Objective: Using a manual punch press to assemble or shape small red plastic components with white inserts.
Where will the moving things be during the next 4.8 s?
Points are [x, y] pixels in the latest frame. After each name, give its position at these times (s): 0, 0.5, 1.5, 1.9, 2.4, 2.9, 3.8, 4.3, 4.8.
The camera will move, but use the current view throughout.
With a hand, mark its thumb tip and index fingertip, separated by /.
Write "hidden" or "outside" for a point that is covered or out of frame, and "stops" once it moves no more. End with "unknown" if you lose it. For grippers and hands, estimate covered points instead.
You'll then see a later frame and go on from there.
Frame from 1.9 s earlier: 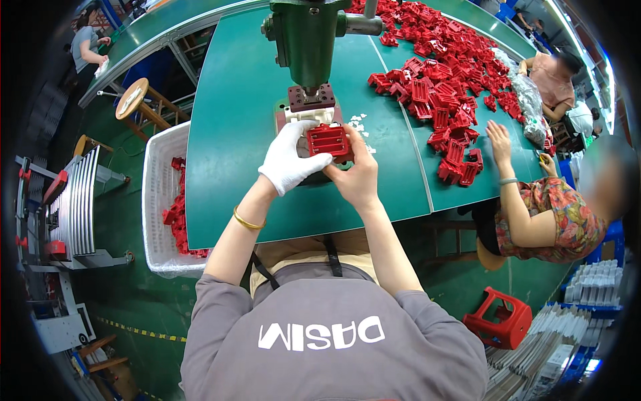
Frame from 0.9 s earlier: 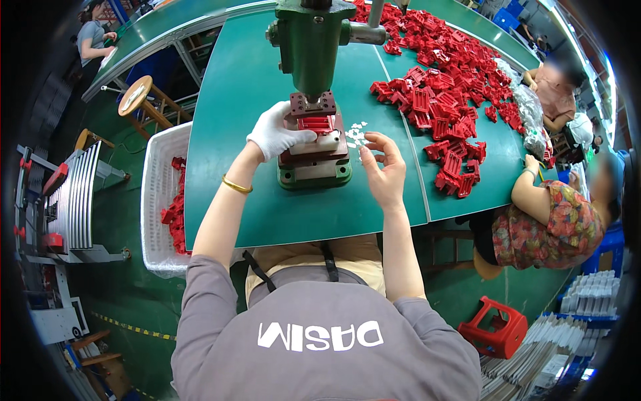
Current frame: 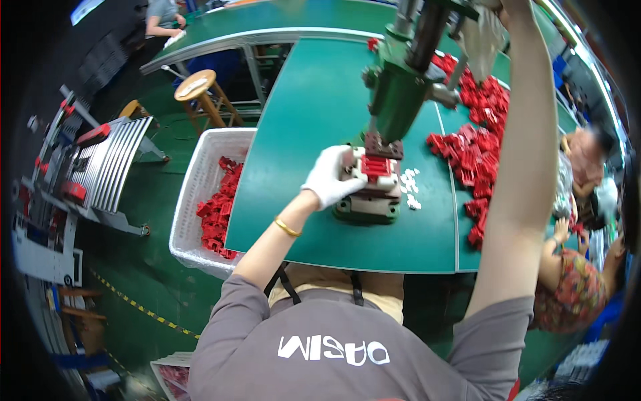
red plastic slotted housing: [376, 166] [376, 166] [376, 166] [378, 166] [326, 141] hidden hidden hidden hidden
red plastic slotted housing: hidden hidden hidden hidden [436, 141] [437, 145] [380, 198] [380, 198] [364, 185]
cloth-wrapped press lever: [483, 35] [460, 198] [476, 47] [482, 19] stops
left hand: [359, 183]/[351, 151] [343, 203]/[331, 172] [362, 188]/[357, 153] [387, 175]/[382, 164] [334, 153]/[320, 129] [219, 198]/[202, 199] [380, 206]/[377, 181] [370, 198]/[373, 179] [369, 200]/[357, 173]
right hand: outside [496, 256]/[474, 254] outside [450, 147]/[451, 143] [428, 152]/[437, 136] [435, 152]/[439, 148] [383, 222]/[404, 196] [368, 219]/[396, 191] [361, 221]/[386, 195]

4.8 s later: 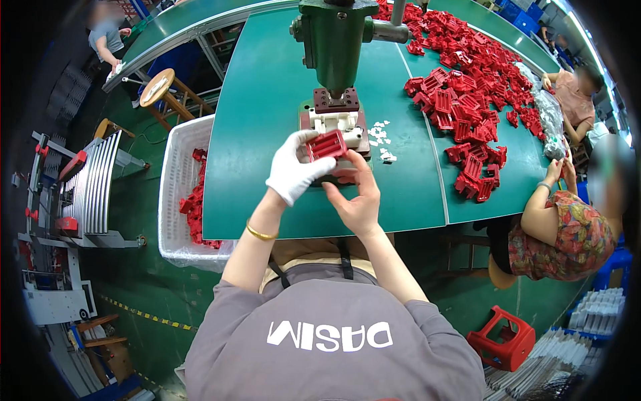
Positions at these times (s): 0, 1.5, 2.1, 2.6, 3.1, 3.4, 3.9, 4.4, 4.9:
red plastic slotted housing: [327, 146] [336, 126] [336, 126] [336, 126] [336, 126] [338, 126] [317, 115] [228, 146] [239, 149]
cloth-wrapped press lever: [399, 11] outside [456, 109] [477, 82] outside outside stops
left hand: [332, 161]/[318, 135] [300, 189]/[288, 165] [318, 199]/[312, 176] [313, 187]/[302, 164] [319, 155]/[307, 124] [348, 133]/[342, 121] [326, 131]/[305, 104] [243, 166]/[212, 131] [248, 169]/[226, 130]

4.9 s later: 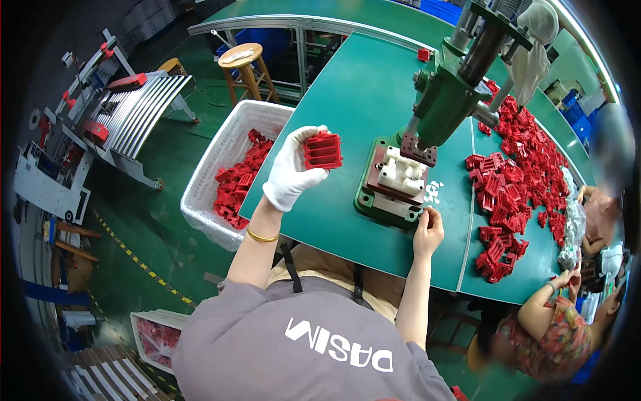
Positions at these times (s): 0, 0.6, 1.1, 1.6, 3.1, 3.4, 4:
red plastic slotted housing: hidden hidden hidden [449, 198] [393, 176] [407, 166] [404, 169]
cloth-wrapped press lever: [533, 47] [533, 47] [533, 47] [533, 47] [533, 47] [533, 47] [516, 89]
left hand: [326, 173]/[317, 129] [235, 143]/[230, 144] [276, 160]/[267, 146] [380, 212]/[383, 188] [394, 195]/[391, 161] [405, 174]/[406, 154] [366, 190]/[360, 155]
right hand: [426, 211]/[425, 209] [454, 185]/[465, 180] [469, 160]/[474, 158] [450, 205]/[464, 196] [406, 217]/[419, 198] [409, 220]/[414, 211] [542, 70]/[544, 63]

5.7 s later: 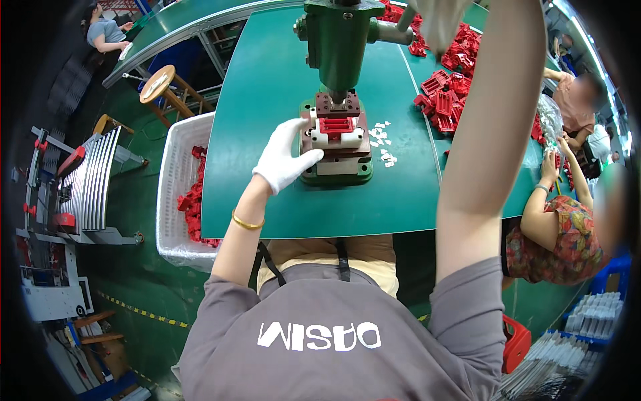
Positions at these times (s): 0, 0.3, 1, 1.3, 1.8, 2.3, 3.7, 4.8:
red plastic slotted housing: [337, 125] [335, 123] [324, 151] [330, 172] [330, 177] [334, 177] [329, 176] [334, 125]
cloth-wrapped press lever: hidden [411, 1] hidden hidden hidden hidden hidden outside
left hand: [316, 152]/[304, 122] [336, 137]/[335, 114] [323, 169]/[309, 133] [328, 192]/[315, 153] [328, 196]/[314, 157] [332, 198]/[321, 156] [332, 198]/[325, 155] [336, 141]/[328, 101]

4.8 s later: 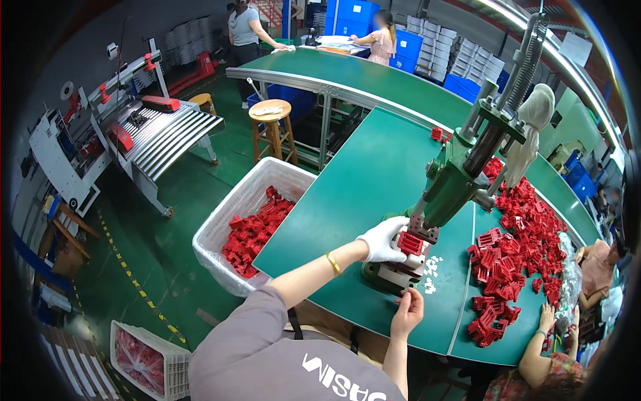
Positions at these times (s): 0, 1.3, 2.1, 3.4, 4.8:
cloth-wrapped press lever: [529, 127] [529, 127] [529, 127] [477, 278] [529, 129]
left hand: [402, 256]/[411, 223] [371, 288]/[376, 265] unknown
right hand: [408, 292]/[409, 287] [418, 234]/[429, 221] [570, 135]/[564, 129] [481, 308]/[476, 311] unknown

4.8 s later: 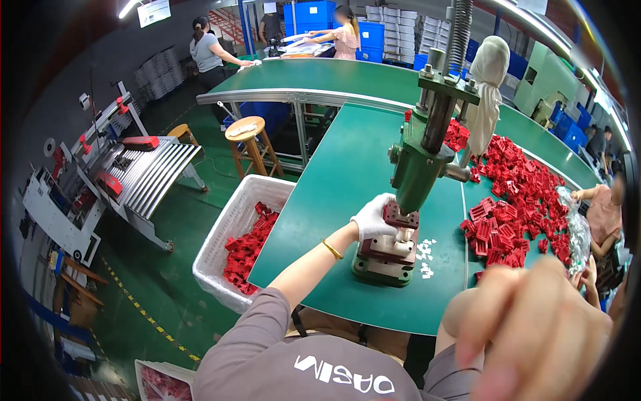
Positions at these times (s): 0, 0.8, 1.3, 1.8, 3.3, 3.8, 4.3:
red plastic slotted housing: hidden [327, 213] [334, 223] [316, 225] hidden hidden hidden
left hand: [397, 232]/[397, 205] [330, 232]/[322, 189] [337, 242]/[332, 192] [319, 244]/[315, 202] [247, 227]/[229, 224] [288, 232]/[274, 215] [303, 241]/[294, 221]

